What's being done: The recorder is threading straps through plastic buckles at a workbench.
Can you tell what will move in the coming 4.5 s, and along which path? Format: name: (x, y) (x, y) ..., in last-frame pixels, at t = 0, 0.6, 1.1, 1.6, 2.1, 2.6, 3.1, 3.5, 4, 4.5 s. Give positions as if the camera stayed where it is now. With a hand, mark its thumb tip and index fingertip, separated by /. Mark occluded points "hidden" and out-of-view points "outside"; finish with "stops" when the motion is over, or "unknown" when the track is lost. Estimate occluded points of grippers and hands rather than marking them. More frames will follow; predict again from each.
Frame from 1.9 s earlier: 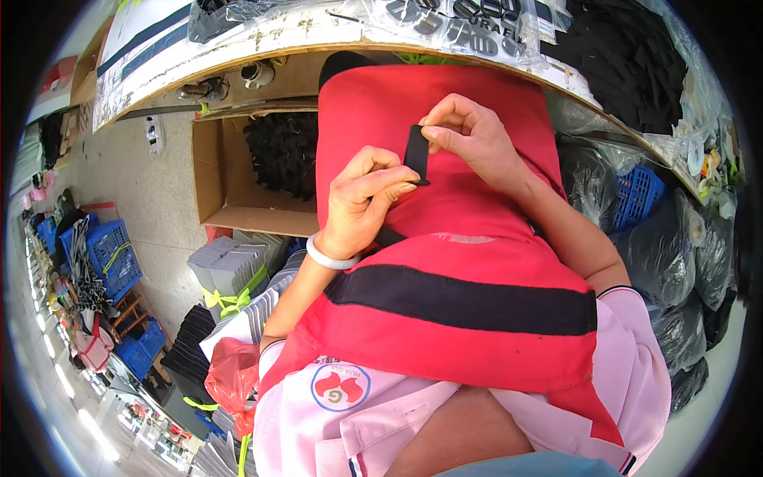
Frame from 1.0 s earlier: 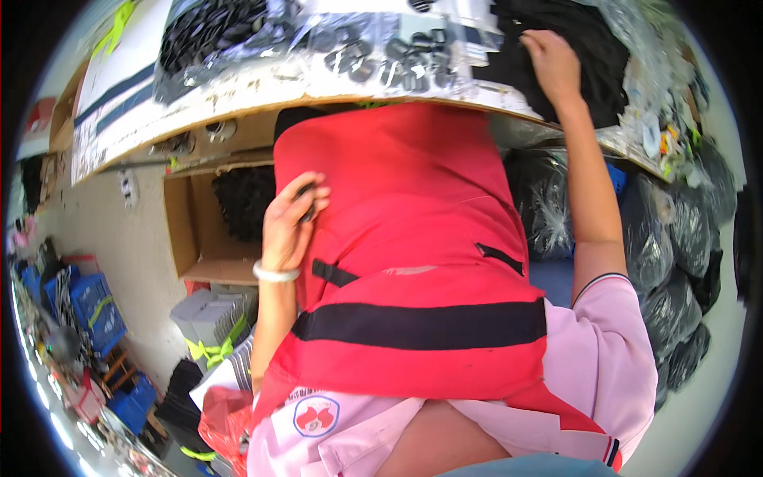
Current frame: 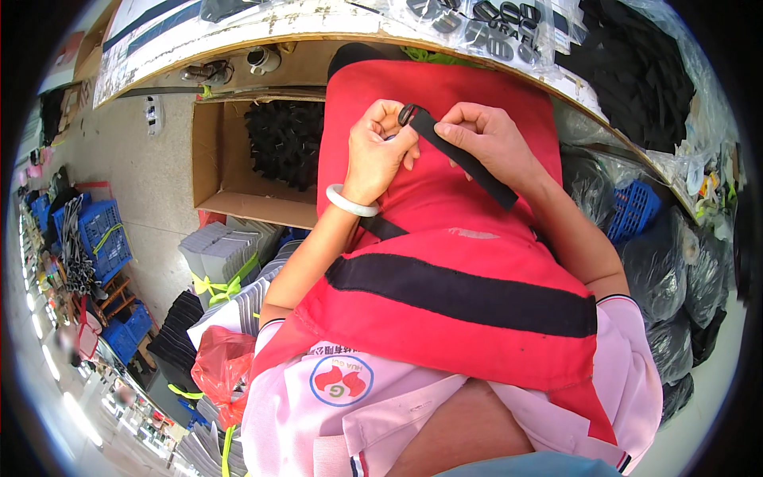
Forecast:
black webbing strap: (465, 159) (467, 149) (454, 136) (441, 131) (439, 136) (452, 133) (347, 133) hidden hidden hidden
black plastic buckle: (409, 116) (426, 111) (432, 114) (431, 115) (442, 131) (453, 162) (360, 156) hidden hidden hidden
black plastic buckle: hidden hidden (414, 152) hidden hidden hidden hidden (378, 138) (429, 127) (441, 125)
left hand: (416, 127)/(417, 114) (422, 132)/(423, 115) (426, 117)/(438, 118) (427, 122)/(431, 112) (429, 137)/(434, 125) (438, 163)/(447, 153) (348, 155)/(349, 142) (367, 124)/(375, 109) (426, 131)/(434, 133) (437, 132)/(439, 138)
right hand: (442, 128)/(442, 138) (446, 112)/(441, 120) (448, 116)/(445, 106) (445, 129)/(451, 140) (453, 116)/(447, 128) (465, 112)/(461, 114) (414, 115)/(411, 102) (392, 143)/(372, 131) (463, 107)/(462, 104) (590, 62)/(593, 60)

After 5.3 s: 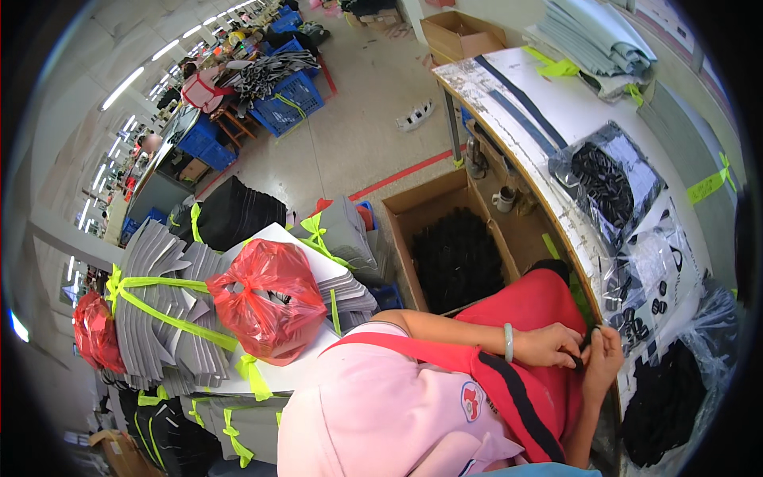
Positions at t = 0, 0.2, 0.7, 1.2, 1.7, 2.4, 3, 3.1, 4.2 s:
black webbing strap: (584, 348) (557, 374) (562, 352) (566, 334) (582, 322) (567, 323) (554, 336) (553, 337) hidden
black plastic buckle: (581, 347) (572, 342) (574, 319) (572, 320) (570, 312) (556, 339) (545, 352) (545, 353) hidden
left hand: (570, 361)/(576, 357) (557, 367)/(561, 364) (567, 323)/(571, 323) (559, 324)/(570, 319) (568, 308)/(569, 312) (554, 332)/(562, 328) (543, 344)/(551, 335) (542, 345)/(549, 337) (548, 292)/(565, 275)
right hand: (595, 334)/(594, 332) (576, 341)/(572, 341) (581, 329)/(571, 334) (585, 321)/(578, 322) (592, 326)/(589, 323) (569, 331)/(563, 329) (561, 337)/(562, 335) (562, 337)/(563, 335) (572, 336)/(577, 329)

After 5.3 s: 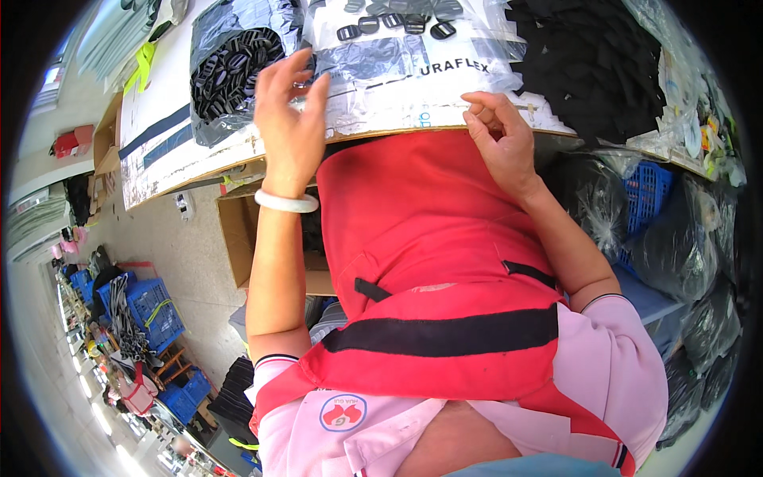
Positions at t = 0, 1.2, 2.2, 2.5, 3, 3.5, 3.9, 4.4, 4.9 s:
handful of black plastic buckles: hidden (397, 25) (405, 239) (400, 241) (403, 237) (406, 213) (382, 205) (378, 202) (376, 205)
black webbing strap: hidden hidden hidden hidden hidden (463, 199) (450, 214) (446, 210) (439, 215)
black plastic buckle: hidden hidden (428, 203) (419, 200) (419, 193) (410, 168) (403, 169) stops
left hand: (330, 78)/(318, 53) (405, 3)/(402, 10) (403, 202)/(424, 211) (406, 210)/(421, 217) (408, 203)/(422, 208) (412, 186)/(421, 193) (406, 189)/(408, 179) (401, 185)/(400, 173) (395, 186)/(391, 173)
right hand: (468, 120)/(466, 101) (445, 179)/(438, 173) (440, 198)/(436, 191) (456, 185)/(450, 176) (559, 99)/(560, 90) (445, 160)/(441, 158) (423, 181)/(425, 196) (421, 176)/(417, 188) (414, 182)/(412, 160)

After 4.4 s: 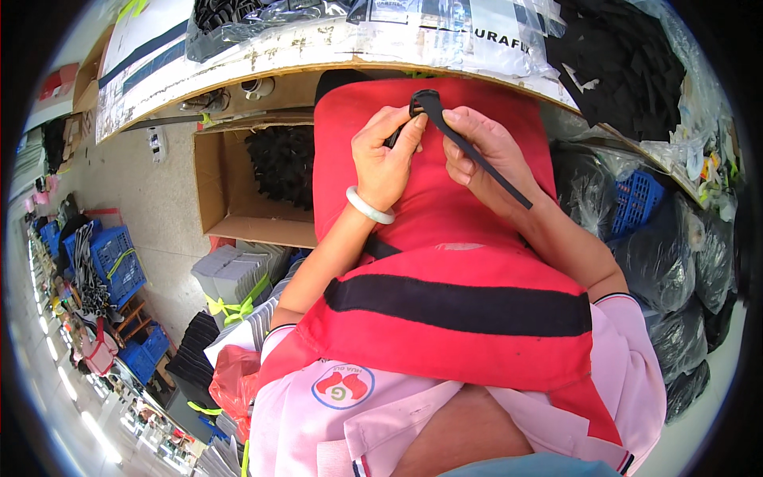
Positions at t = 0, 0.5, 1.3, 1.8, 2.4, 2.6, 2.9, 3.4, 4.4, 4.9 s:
handful of black plastic buckles: (392, 137) (388, 141) (398, 158) (382, 153) (391, 182) (394, 190) (394, 192) (342, 230) (386, 187) (413, 170)
black webbing strap: (476, 155) (462, 161) (429, 130) (428, 144) (423, 168) (424, 166) (422, 167) (380, 183) hidden hidden
black plastic buckle: (424, 103) (422, 106) (416, 122) (418, 132) (439, 189) (443, 195) (442, 197) (391, 208) hidden hidden
black plastic buckle: hidden hidden hidden hidden hidden hidden hidden hidden (412, 127) (436, 136)
left hand: (423, 123)/(424, 110) (413, 124)/(412, 109) (412, 127)/(417, 122) (415, 140)/(417, 124) (423, 196)/(432, 185) (426, 204)/(437, 195) (426, 208)/(436, 197) (371, 213)/(374, 199) (389, 145)/(405, 148) (428, 139)/(436, 139)
right hand: (455, 113)/(446, 126) (445, 119)/(440, 99) (441, 129)/(442, 131) (432, 136)/(437, 146) (435, 145)/(430, 151) (436, 149)/(432, 156) (432, 144)/(428, 149) (387, 163)/(389, 155) (421, 139)/(419, 141) (468, 130)/(466, 129)

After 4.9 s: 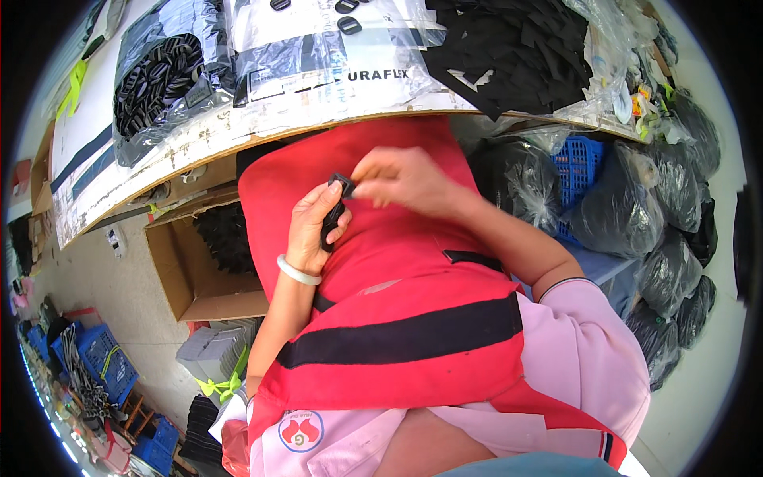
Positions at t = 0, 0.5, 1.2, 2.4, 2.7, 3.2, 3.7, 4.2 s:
handful of black plastic buckles: (331, 224) (331, 226) (323, 210) (323, 222) (318, 216) (304, 231) (320, 233) (296, 279)
black webbing strap: hidden hidden (388, 210) (367, 216) (340, 196) (331, 200) (341, 203) (313, 230)
black plastic buckle: (342, 186) (358, 209) (338, 179) (326, 184) (322, 181) (334, 198) (357, 228) (327, 253)
left hand: (337, 191)/(345, 188) (358, 223)/(360, 224) (340, 198)/(340, 183) (322, 194)/(333, 188) (323, 192)/(327, 183) (331, 213)/(328, 197) (351, 238)/(354, 226) (316, 265)/(317, 253)
right hand: (368, 172)/(367, 171) (446, 72)/(449, 70) (345, 174)/(345, 187) (340, 194)/(331, 189) (341, 190)/(334, 182) (343, 188)/(340, 188) (342, 186)/(340, 191) (319, 213)/(315, 206)

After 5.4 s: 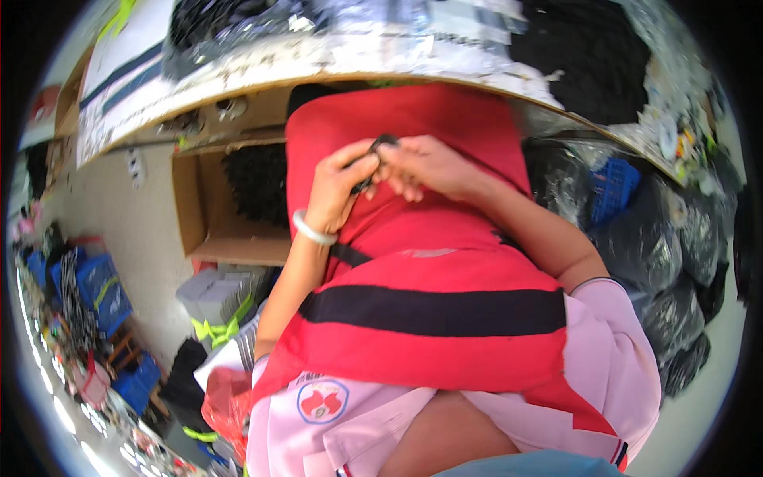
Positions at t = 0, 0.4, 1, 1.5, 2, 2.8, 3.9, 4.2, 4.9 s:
handful of black plastic buckles: (361, 181) (387, 166) (371, 171) (350, 156) (360, 156) (370, 175) (342, 190) (345, 195) hidden
black webbing strap: hidden hidden hidden (442, 94) (413, 157) (389, 139) (389, 175) (394, 177) hidden
black plastic buckle: (385, 144) (392, 132) (380, 136) (374, 136) (381, 133) (384, 143) (392, 169) (396, 179) hidden
left hand: (371, 157)/(381, 148) (396, 140)/(403, 131) (380, 142)/(386, 144) (381, 149)/(381, 145) (377, 147)/(375, 135) (375, 144)/(384, 138) (379, 178)/(384, 164) (382, 186)/(389, 175) (274, 196)/(282, 189)
right hand: (382, 151)/(386, 178) (407, 132)/(404, 141) (514, 53)/(515, 44) (451, 82)/(447, 87) (408, 135)/(406, 144) (398, 140)/(395, 138) (401, 149)/(402, 150) (403, 154)/(404, 152) (349, 201)/(342, 197)

